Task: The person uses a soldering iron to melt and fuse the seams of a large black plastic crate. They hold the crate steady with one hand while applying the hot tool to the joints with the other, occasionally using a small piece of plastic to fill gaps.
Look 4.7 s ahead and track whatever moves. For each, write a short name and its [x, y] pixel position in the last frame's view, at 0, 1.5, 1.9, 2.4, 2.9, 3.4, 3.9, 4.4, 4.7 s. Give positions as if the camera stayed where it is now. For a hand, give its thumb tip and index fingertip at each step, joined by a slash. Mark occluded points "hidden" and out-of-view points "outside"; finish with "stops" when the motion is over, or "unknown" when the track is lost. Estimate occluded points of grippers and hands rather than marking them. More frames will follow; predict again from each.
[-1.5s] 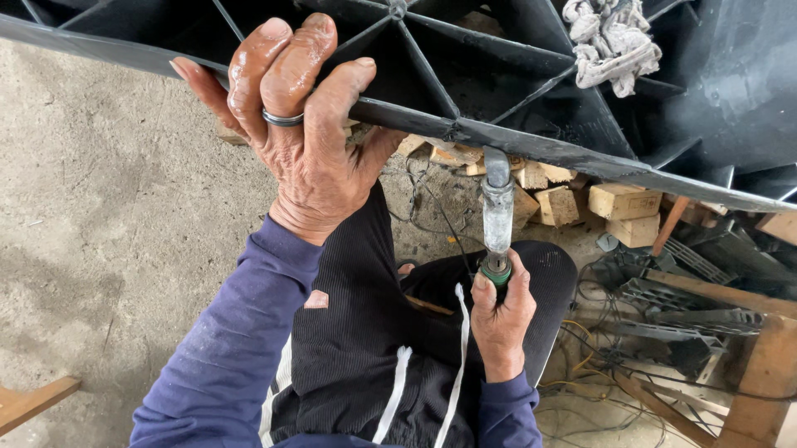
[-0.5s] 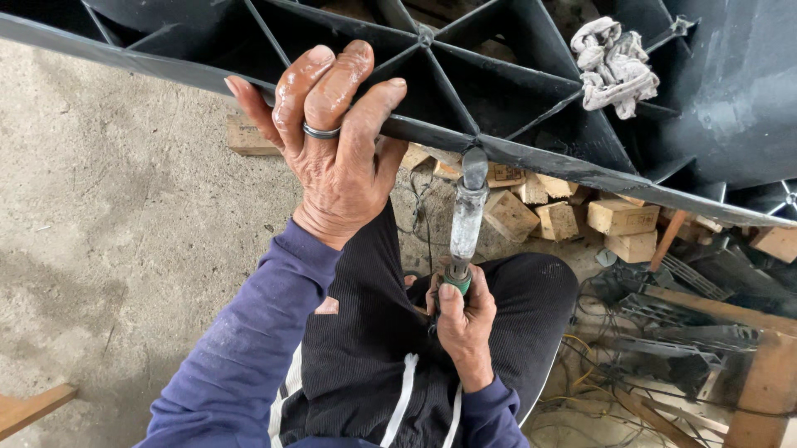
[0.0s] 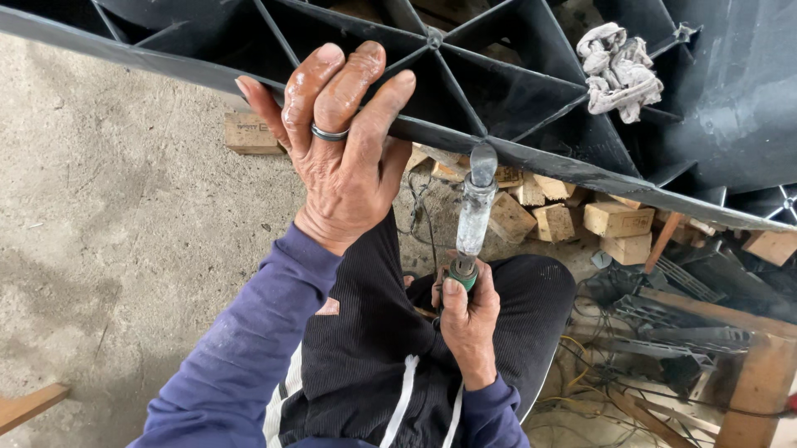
soldering iron with green handle: [472, 231] [465, 238] [457, 236] [456, 266] [460, 251] [462, 235] stops
left hand: [404, 123]/[404, 91] [455, 291]/[460, 267] [451, 308]/[451, 283] [435, 354]/[446, 341] [443, 320]/[462, 302] [442, 283]/[457, 262] stops
right hand: [450, 279]/[454, 258] [445, 292]/[452, 273] [448, 310]/[440, 289] [453, 410]/[430, 341] [443, 345]/[444, 305] [437, 297]/[450, 271] stops

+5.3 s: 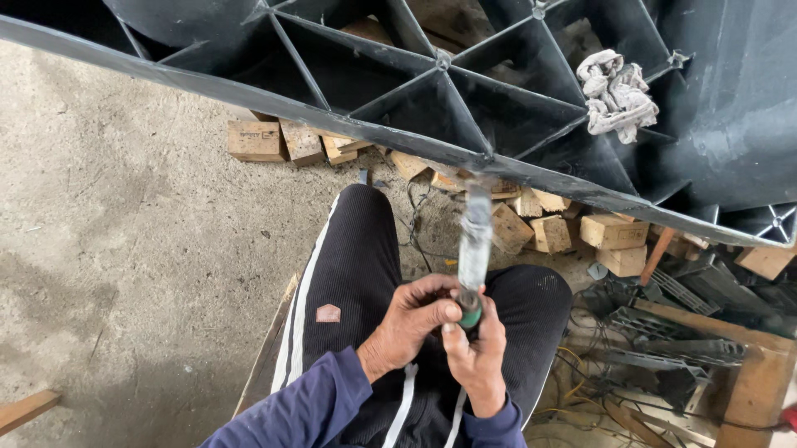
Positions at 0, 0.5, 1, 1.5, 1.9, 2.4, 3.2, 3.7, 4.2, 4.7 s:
soldering iron with green handle: [473, 261] [488, 251] [497, 255] [495, 255] [503, 252] [500, 250] [499, 251] [489, 256] [511, 255] [503, 254]
left hand: [456, 305]/[468, 286] [472, 298]/[485, 283] [490, 298]/[514, 276] [489, 295]/[517, 272] [498, 295]/[525, 273] [497, 295]/[524, 269] [487, 299]/[510, 280] [484, 302]/[509, 282] [503, 305]/[531, 287] [498, 300]/[528, 282]
right hand: [448, 316]/[461, 291] [467, 310]/[477, 285] [486, 315]/[510, 284] [481, 312]/[513, 281] [489, 312]/[520, 282] [488, 311]/[520, 279] [477, 314]/[507, 284] [478, 319]/[505, 290] [500, 322]/[529, 290] [496, 316]/[523, 289]

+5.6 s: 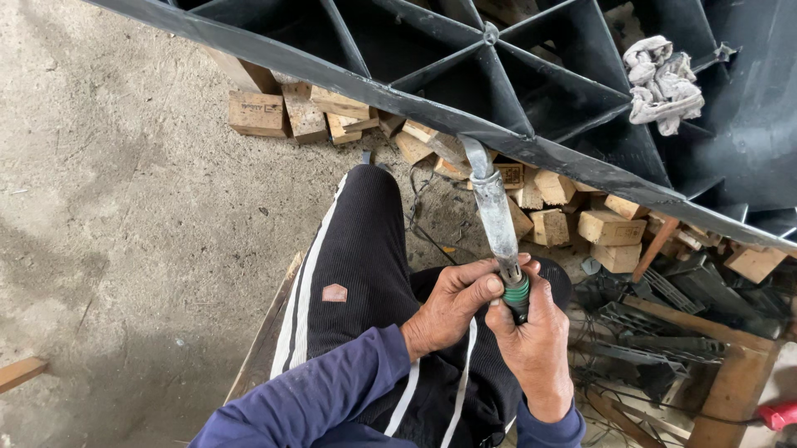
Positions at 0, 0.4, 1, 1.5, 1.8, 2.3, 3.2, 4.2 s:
soldering iron with green handle: [502, 234] [497, 234] [499, 235] [509, 239] [493, 232] [478, 225] [510, 240] [504, 244]
right hand: [489, 298]/[520, 269] [484, 297]/[515, 266] [487, 298]/[518, 269] [495, 298]/[524, 271] [482, 292]/[511, 264] [472, 284]/[496, 260] [488, 295]/[518, 269] [488, 307]/[507, 280]

